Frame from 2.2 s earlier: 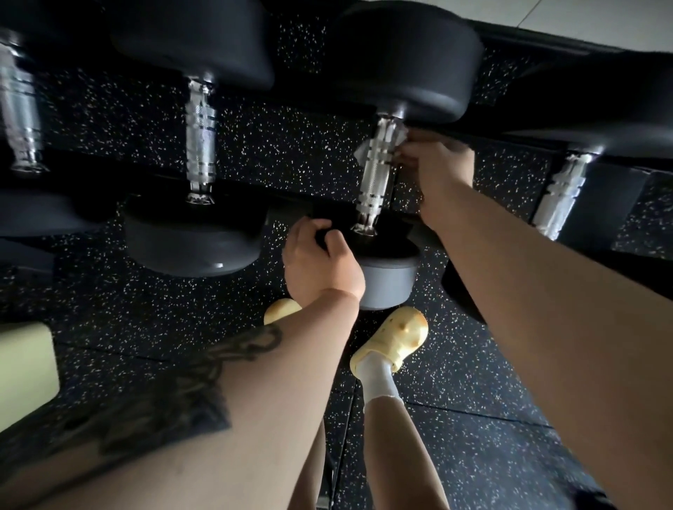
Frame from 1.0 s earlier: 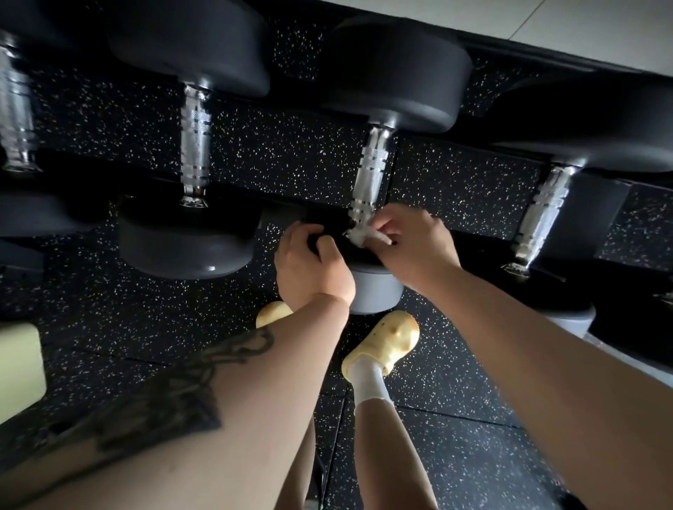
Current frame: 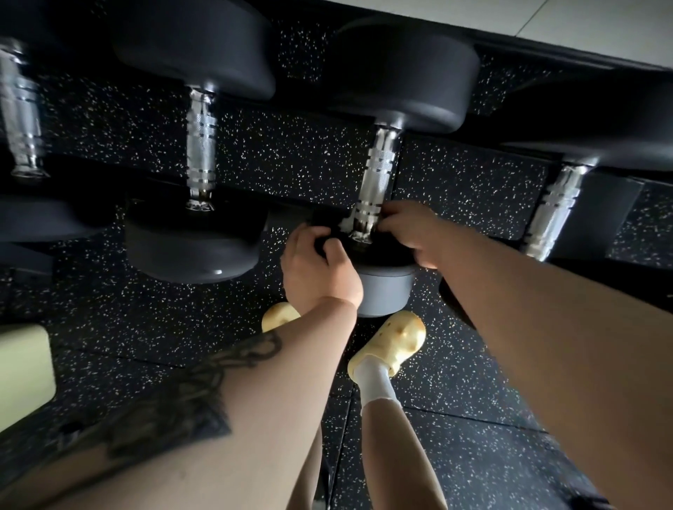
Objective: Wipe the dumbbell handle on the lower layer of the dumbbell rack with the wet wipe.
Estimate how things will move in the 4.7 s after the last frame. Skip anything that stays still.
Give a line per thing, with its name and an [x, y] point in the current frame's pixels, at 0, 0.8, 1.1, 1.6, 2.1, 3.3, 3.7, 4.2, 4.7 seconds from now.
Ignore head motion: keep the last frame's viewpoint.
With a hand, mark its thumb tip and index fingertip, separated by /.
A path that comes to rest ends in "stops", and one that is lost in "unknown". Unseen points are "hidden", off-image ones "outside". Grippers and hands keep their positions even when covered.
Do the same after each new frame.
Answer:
white wet wipe: [354, 223] [373, 143] [400, 148] [385, 151] [355, 218] [357, 250] [254, 202] [188, 226] [248, 260]
left hand: [326, 245]/[331, 227] [326, 245]/[331, 227] [326, 245]/[331, 227] [325, 244]/[331, 227] [326, 243]/[332, 227] [326, 235]/[331, 232] [114, 202]/[120, 184] [158, 197]/[165, 186] [151, 202]/[166, 187]
right hand: [375, 233]/[362, 218] [384, 157]/[376, 138] [410, 160]/[401, 155] [391, 163]/[381, 165] [379, 229]/[367, 236] [367, 252]/[350, 248] [249, 207]/[251, 193] [199, 243]/[192, 217] [248, 274]/[228, 268]

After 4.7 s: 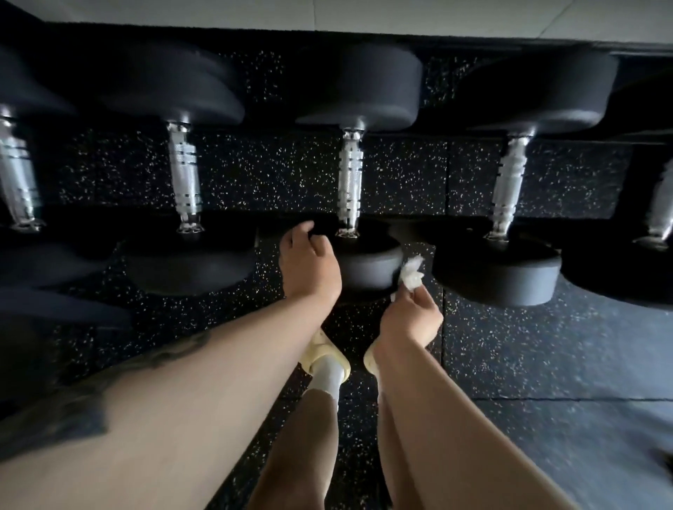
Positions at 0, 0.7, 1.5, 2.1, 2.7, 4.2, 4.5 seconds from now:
white wet wipe: [411, 273] [362, 213] [318, 224] [362, 154] [342, 203] [346, 219] [365, 219]
left hand: [309, 236]/[309, 220] [303, 234]/[290, 225] [312, 234]/[307, 225] [311, 236]/[310, 223] [313, 237]/[310, 224] stops
right hand: [411, 286]/[395, 284] [364, 215]/[358, 222] [326, 217]/[322, 217] [361, 157]/[355, 151] [361, 216]/[338, 203] [363, 221]/[350, 223] [371, 221]/[356, 221]

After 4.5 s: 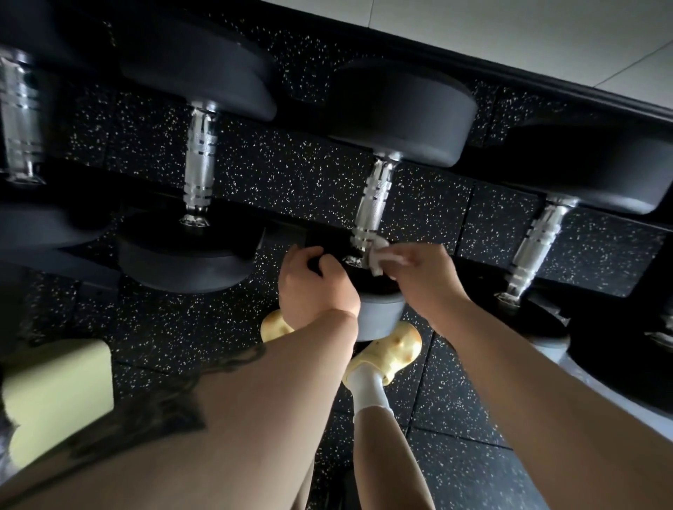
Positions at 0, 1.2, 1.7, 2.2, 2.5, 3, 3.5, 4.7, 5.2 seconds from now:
white wet wipe: [379, 254] [392, 172] [387, 176] [399, 180] [355, 176] [367, 170] [399, 190] [368, 254] [410, 182]
right hand: [384, 257]/[369, 255] [395, 189]/[386, 177] [395, 177]/[376, 172] [391, 181]/[381, 194] [358, 174]/[359, 160] [386, 180]/[374, 169] [386, 214]/[383, 204] [369, 257]/[361, 263] [419, 185]/[402, 206]

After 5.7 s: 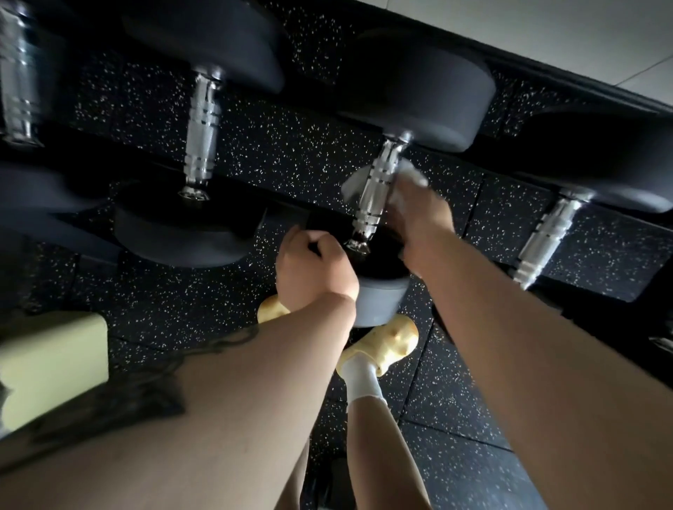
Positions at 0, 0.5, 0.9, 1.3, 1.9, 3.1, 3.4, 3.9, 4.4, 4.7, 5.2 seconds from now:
white wet wipe: [387, 179] [391, 148] [369, 176] [402, 204] [347, 235] [201, 190] [189, 186] [192, 146] [213, 91] [191, 89] [199, 98]
left hand: [316, 237]/[327, 231] [315, 240]/[327, 232] [316, 241]/[327, 233] [319, 238]/[333, 235] [308, 232]/[312, 222] [141, 184]/[153, 168] [143, 180]/[165, 172] [141, 174]/[169, 180] stops
right hand: [395, 175]/[382, 197] [401, 153]/[393, 150] [389, 202]/[359, 187] [402, 206]/[393, 199] [362, 257]/[337, 254] [208, 192]/[196, 216] [176, 186]/[173, 200] [170, 171]/[173, 167] [200, 113]/[197, 97] [238, 99]/[207, 89] [228, 102]/[208, 112]

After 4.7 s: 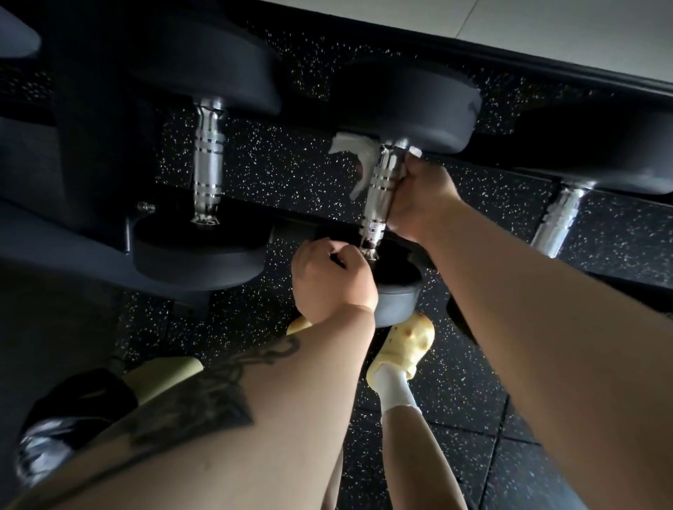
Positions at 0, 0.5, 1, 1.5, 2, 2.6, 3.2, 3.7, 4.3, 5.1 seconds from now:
white wet wipe: [363, 156] [371, 164] [388, 153] [377, 165] [370, 219] [380, 243] [380, 248] [341, 248] [351, 253] [377, 261]
left hand: [338, 248]/[347, 241] [337, 249]/[350, 243] [337, 249]/[348, 244] [339, 248]/[349, 243] [339, 249]/[347, 246] [337, 249]/[348, 242] [336, 258]/[346, 246] [328, 256]/[350, 237] [318, 241]/[328, 230] [321, 242]/[331, 230]
right hand: [408, 160]/[383, 155] [399, 164]/[382, 176] [364, 132]/[390, 151] [403, 161]/[387, 158] [367, 218]/[372, 224] [382, 257]/[371, 260] [372, 263]/[380, 246] [342, 260]/[332, 240] [363, 261]/[349, 254] [390, 279]/[374, 262]

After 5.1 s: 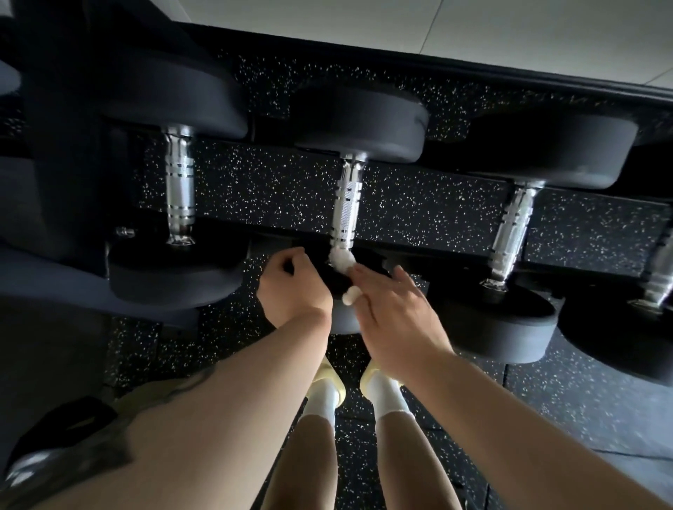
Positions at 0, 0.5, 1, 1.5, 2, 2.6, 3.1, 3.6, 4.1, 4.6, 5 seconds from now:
white wet wipe: [345, 269] [377, 217] [351, 167] [355, 163] [325, 205] [352, 267] [358, 281] [335, 270] [156, 233] [189, 230] [132, 239]
left hand: [293, 255]/[302, 243] [292, 257]/[303, 243] [293, 255]/[302, 246] [295, 255]/[303, 241] [297, 252]/[304, 246] [296, 254]/[305, 245] [298, 255]/[305, 241] [288, 273]/[281, 249] [141, 237]/[159, 243] [137, 236]/[160, 220] [133, 232]/[147, 218]
right hand: [356, 286]/[344, 271] [380, 214]/[376, 218] [351, 186]/[355, 168] [351, 172]/[342, 171] [347, 237]/[329, 221] [371, 283]/[337, 263] [369, 286]/[350, 262] [323, 272]/[322, 279] [148, 236]/[160, 246] [194, 220]/[209, 224] [131, 240]/[134, 224]

